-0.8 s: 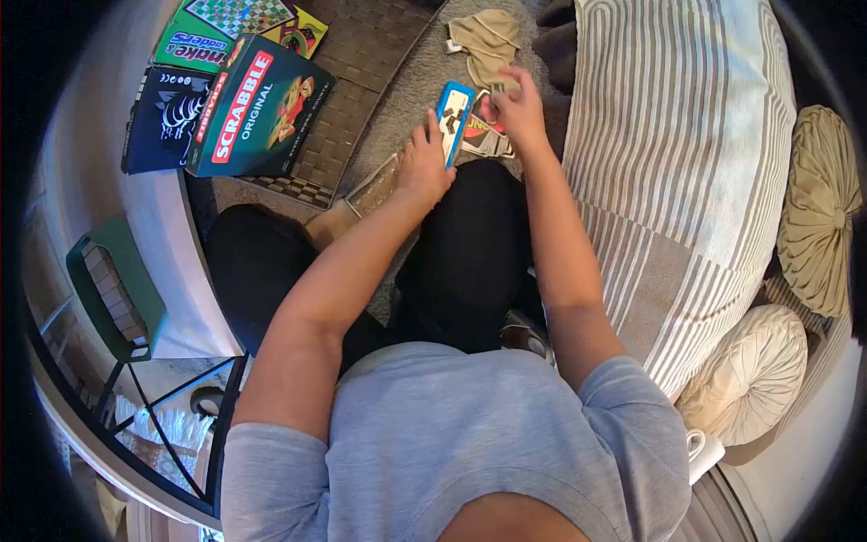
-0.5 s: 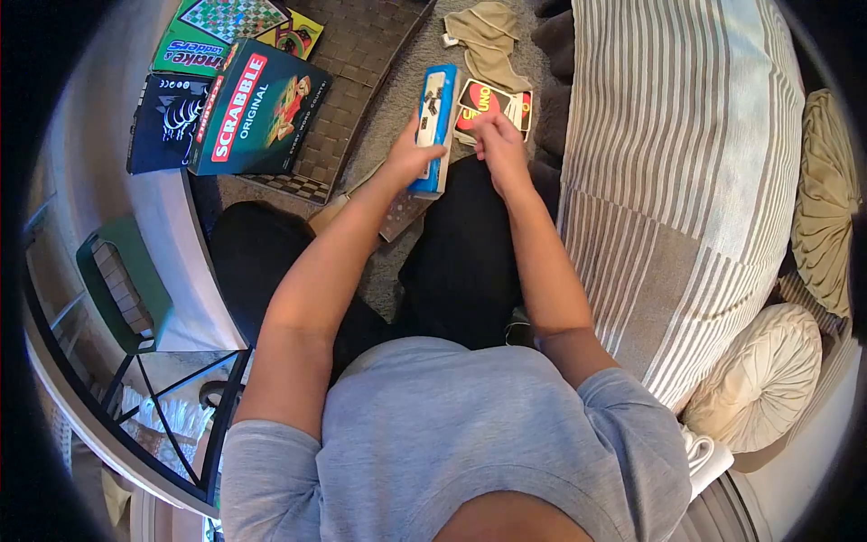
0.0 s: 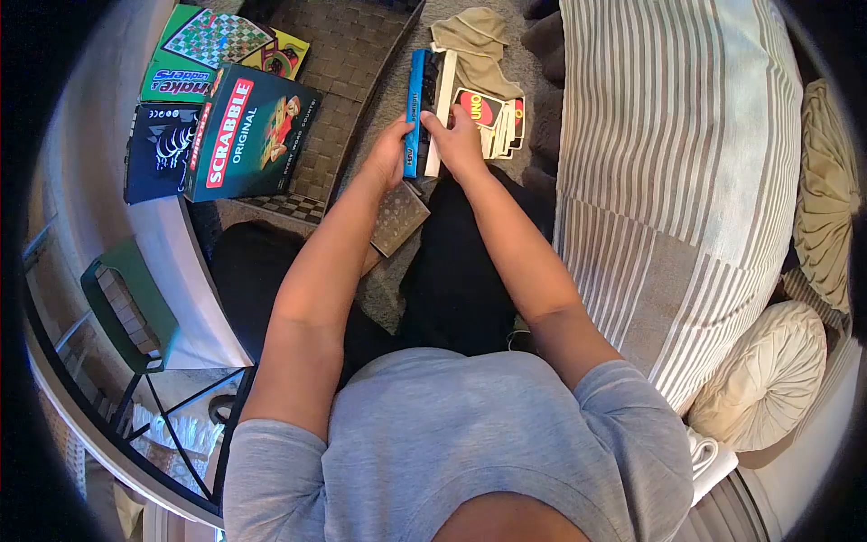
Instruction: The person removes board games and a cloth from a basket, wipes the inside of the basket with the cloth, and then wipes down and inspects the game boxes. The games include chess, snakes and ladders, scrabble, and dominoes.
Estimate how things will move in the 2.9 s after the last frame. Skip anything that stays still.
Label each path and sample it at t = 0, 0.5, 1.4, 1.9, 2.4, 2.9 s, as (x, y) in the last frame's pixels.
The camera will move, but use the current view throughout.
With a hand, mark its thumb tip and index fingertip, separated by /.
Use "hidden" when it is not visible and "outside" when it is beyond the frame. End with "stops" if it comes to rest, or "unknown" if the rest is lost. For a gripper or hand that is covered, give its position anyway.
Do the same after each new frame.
blue and white domino box: (429, 111) (425, 112) (428, 115) (419, 114) (409, 99) (420, 110)
left hand: (413, 124)/(423, 110) (404, 112)/(396, 98) (396, 119)/(392, 106) (388, 162)/(377, 133) (347, 253)/(344, 227) (350, 244)/(345, 220)
right hand: (419, 113)/(436, 112) (427, 109)/(436, 110) (440, 100)/(446, 110) (435, 101)/(460, 96) (404, 139)/(403, 126) (483, 110)/(524, 106)

